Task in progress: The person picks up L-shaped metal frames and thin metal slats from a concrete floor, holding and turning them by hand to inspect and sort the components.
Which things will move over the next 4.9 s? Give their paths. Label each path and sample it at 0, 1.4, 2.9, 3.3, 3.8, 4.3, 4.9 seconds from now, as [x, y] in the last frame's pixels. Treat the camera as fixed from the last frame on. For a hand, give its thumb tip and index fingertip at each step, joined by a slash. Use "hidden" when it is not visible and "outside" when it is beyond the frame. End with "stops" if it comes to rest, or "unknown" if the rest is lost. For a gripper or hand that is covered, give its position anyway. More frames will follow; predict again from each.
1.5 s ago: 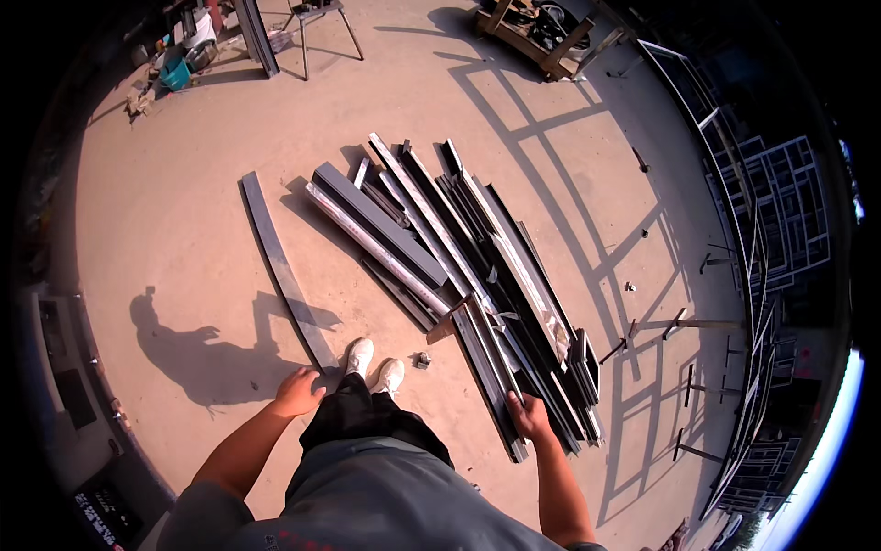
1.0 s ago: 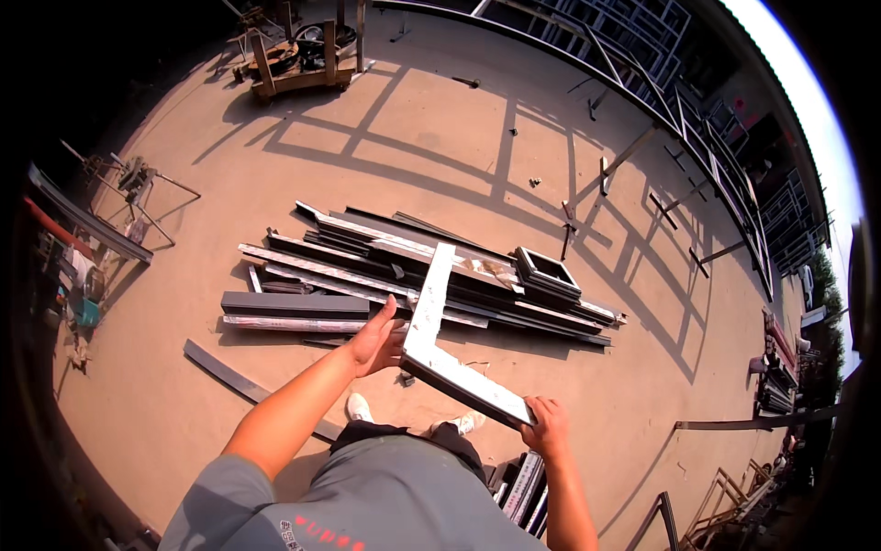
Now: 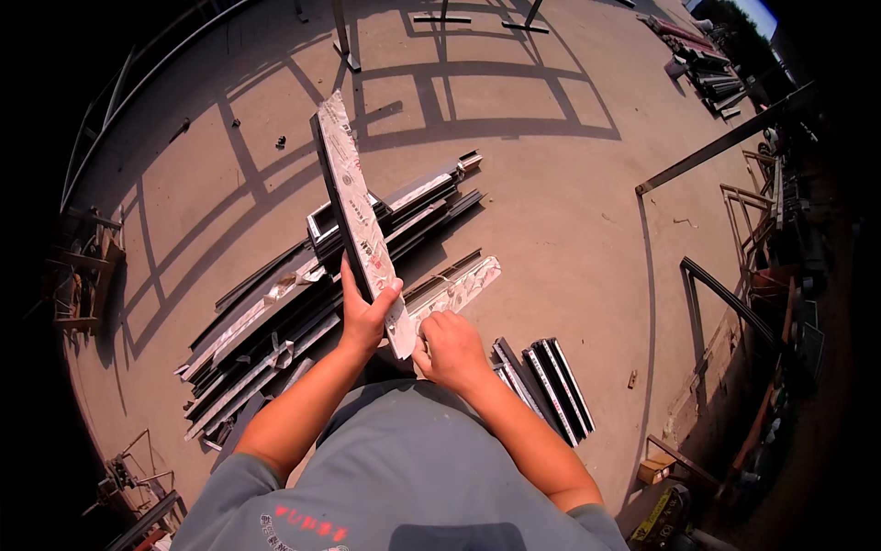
L-shaped metal frame: [401, 337] [593, 72] [640, 23] [647, 17] [641, 11] [625, 5] [618, 5]
printed protective film strip: [458, 291] [684, 243] hidden hidden hidden hidden hidden
printed protective film strip: [357, 214] [602, 47] [633, 5] outside outside outside hidden
left hand: [397, 283]/[360, 244] [600, 59]/[598, 72] [640, 16]/[633, 14] [646, 10]/[640, 9] [637, 2]/[635, 5] outside [623, 10]/[614, 2]
right hand: [422, 339]/[429, 333] [713, 262]/[718, 266] [665, 116]/[665, 122] [660, 97]/[659, 102] [682, 79]/[680, 82] [663, 63]/[661, 65] [672, 42]/[672, 45]

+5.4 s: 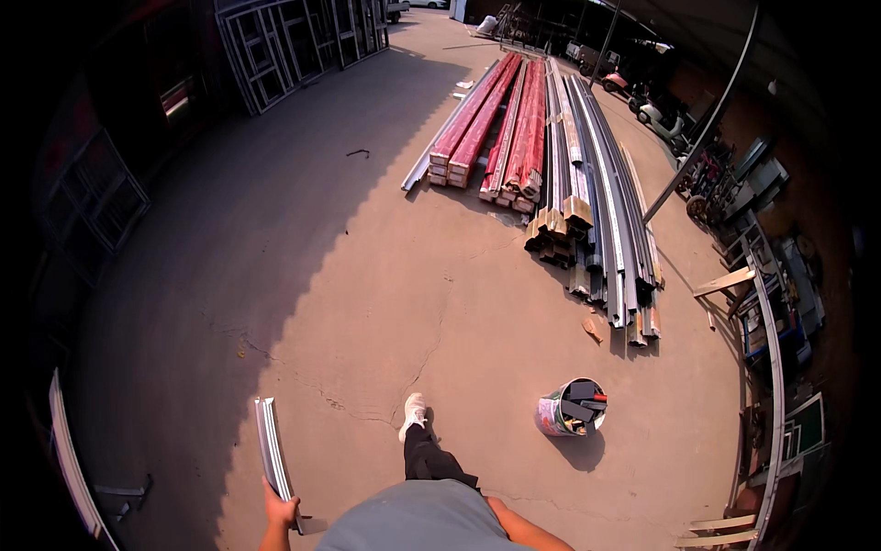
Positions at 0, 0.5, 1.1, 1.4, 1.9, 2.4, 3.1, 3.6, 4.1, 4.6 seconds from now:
L-shaped metal frame: [281, 482] [266, 347] [270, 208] [294, 158] [321, 135] [344, 82] [387, 41] [407, 31] [420, 27] [434, 27]
printed protective film strip: hidden hidden hidden hidden hidden hidden [376, 33] [400, 22] [413, 20] [430, 20]
left hand: [295, 498]/[260, 474] [277, 367]/[250, 348] [275, 217]/[257, 210] [298, 167]/[282, 160] [324, 141]/[312, 143] [347, 77]/[337, 76] [383, 37]/[384, 39] [405, 27]/[405, 29] [418, 24]/[418, 26] [432, 24]/[434, 25]
right hand: [473, 507]/[471, 502] [429, 261]/[430, 258] [409, 247]/[414, 255] [410, 194]/[415, 200] [417, 117]/[420, 121] [419, 125]/[421, 130] [443, 78]/[445, 81] [441, 79]/[442, 83] [462, 55]/[464, 57] [458, 65]/[460, 69]

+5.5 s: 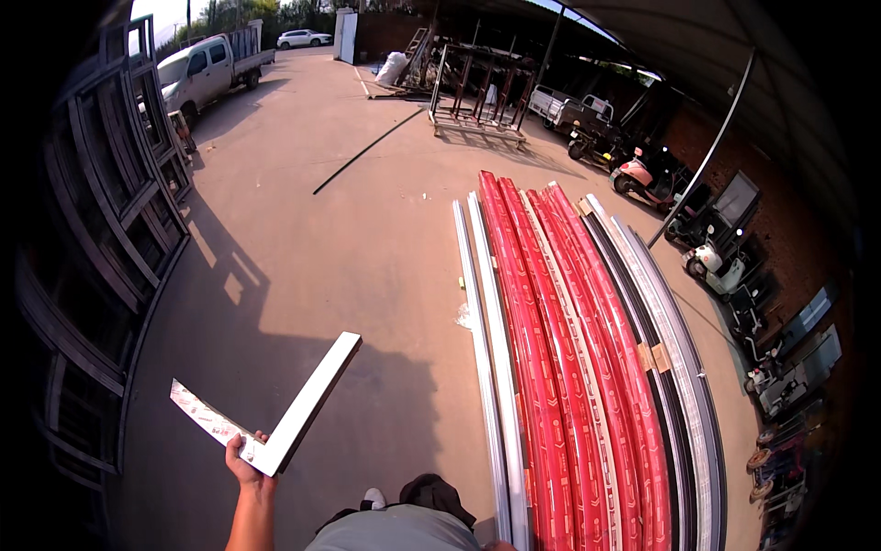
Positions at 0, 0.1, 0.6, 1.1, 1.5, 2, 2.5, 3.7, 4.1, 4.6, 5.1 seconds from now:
L-shaped metal frame: [268, 460] [269, 412] [303, 258] [330, 188] [345, 140] [344, 128] [355, 101] [375, 71] [376, 71] [389, 67] [406, 64]
printed protective film strip: [207, 416] [214, 367] [262, 225] [302, 175] [326, 129] [326, 120] [343, 92] [369, 66] [369, 66] [383, 62] [401, 60]
left hand: [236, 435]/[251, 429] [240, 385]/[253, 382] [285, 235]/[289, 241] [316, 177]/[320, 182] [337, 132]/[339, 137] [337, 121]/[338, 127] [350, 95]/[351, 100] [373, 66]/[373, 71] [374, 67]/[373, 71] [387, 63]/[387, 67] [404, 61]/[406, 64]
right hand: [480, 550]/[482, 549] [470, 532]/[470, 532] [479, 304]/[483, 305] [445, 286]/[450, 292] [435, 228]/[438, 233] [426, 139]/[429, 141] [411, 160]/[413, 165] [409, 112]/[411, 116] [415, 86]/[417, 88] [412, 89]/[413, 92] [421, 73]/[422, 75]

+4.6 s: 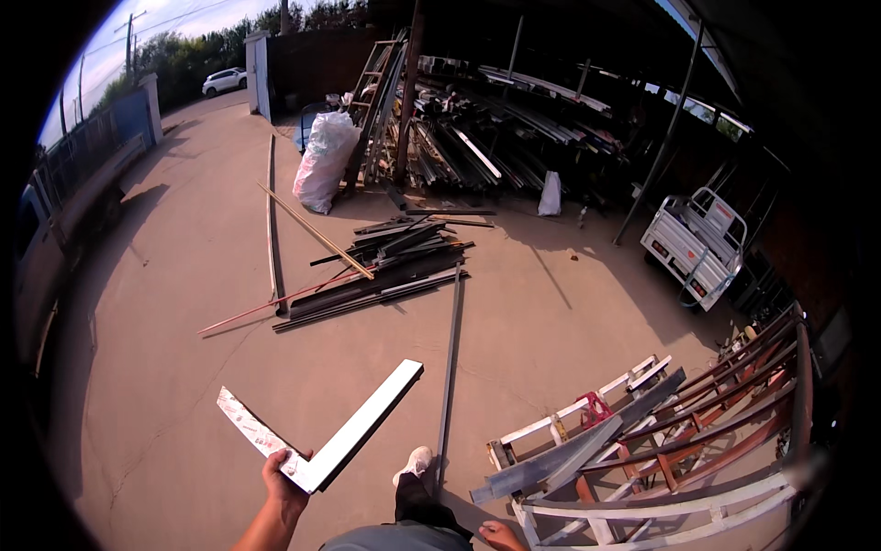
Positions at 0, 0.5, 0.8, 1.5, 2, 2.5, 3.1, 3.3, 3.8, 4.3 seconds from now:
L-shaped metal frame: [310, 477] [396, 318] [464, 261] [538, 201] [530, 199] [526, 195] [527, 163] [511, 157] [490, 149] [479, 144]
printed protective film strip: [252, 427] [356, 278] [430, 231] [523, 190] [515, 190] [498, 181] [498, 144] [495, 144] [488, 145] [481, 146]
left hand: [281, 452]/[294, 444] [379, 292]/[391, 302] [451, 243]/[457, 253] [531, 193]/[536, 201] [524, 190]/[530, 198] [513, 185]/[512, 193] [518, 147]/[505, 152] [505, 139]/[493, 150] [505, 160]/[489, 155] [505, 153]/[489, 154]
right hand: [479, 529]/[482, 524] [482, 340]/[483, 339] [502, 253]/[501, 258] [566, 195]/[557, 199] [564, 186]/[563, 194] [539, 190]/[533, 189] [531, 173]/[519, 165] [517, 164]/[505, 160] [494, 145]/[487, 148] [490, 145]/[486, 153]

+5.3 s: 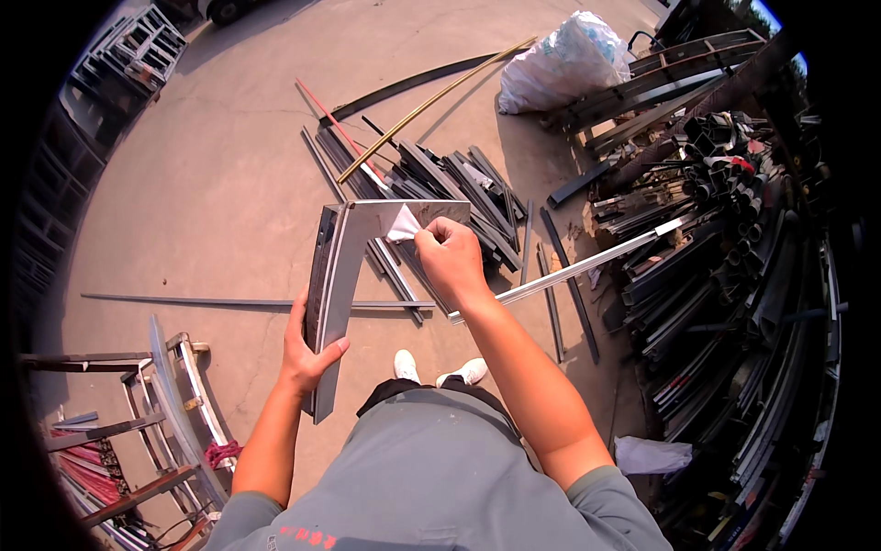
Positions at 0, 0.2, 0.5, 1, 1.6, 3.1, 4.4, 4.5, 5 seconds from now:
L-shaped metal frame: [351, 223] [221, 194] [195, 192] [279, 224] [283, 218] [404, 279] [443, 306] stops
printed protective film strip: [413, 219] [328, 158] [306, 158] [397, 219] [620, 318] hidden hidden hidden hidden
long thin white metal slat: [578, 267] [578, 267] [578, 267] [578, 267] [578, 267] [578, 267] [617, 251] stops
left hand: [341, 342]/[314, 284] [264, 320]/[261, 281] [231, 325]/[234, 282] [280, 362]/[264, 300] [248, 369]/[277, 309] [294, 307]/[290, 243] [495, 300]/[500, 256] [497, 296]/[500, 257] [499, 291]/[495, 259]
right hand: [423, 235]/[425, 247] [517, 245]/[516, 256] [360, 213]/[376, 219] [424, 217]/[435, 223] [664, 333]/[667, 339] [432, 255]/[425, 263] [523, 285]/[515, 280] stops

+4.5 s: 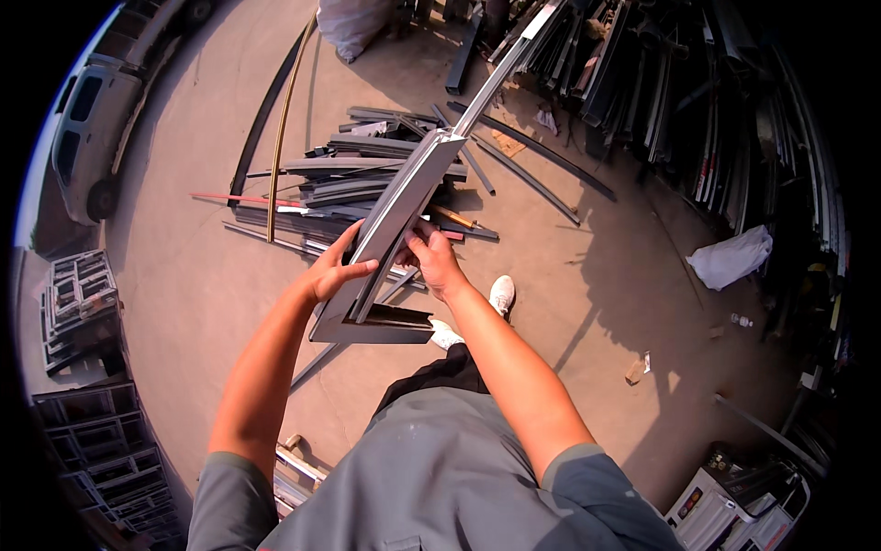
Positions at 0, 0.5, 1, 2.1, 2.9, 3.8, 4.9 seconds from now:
L-shaped metal frame: [341, 317] [340, 322] [342, 324] [341, 326] [360, 297] [342, 329] [345, 334]
long thin white metal slat: [482, 99] [478, 105] [467, 122] [472, 115] [466, 107] [480, 87] [473, 69]
left hand: [378, 268]/[366, 220] [373, 263]/[366, 225] [368, 271]/[356, 227] [372, 277]/[362, 230] [392, 281]/[364, 225] [388, 283]/[368, 248] [398, 279]/[372, 250]
right hand: [407, 230]/[399, 228] [402, 229]/[396, 227] [400, 230]/[392, 232] [402, 230]/[393, 231] [404, 229]/[400, 231] [453, 186]/[396, 164] [455, 179]/[421, 171]

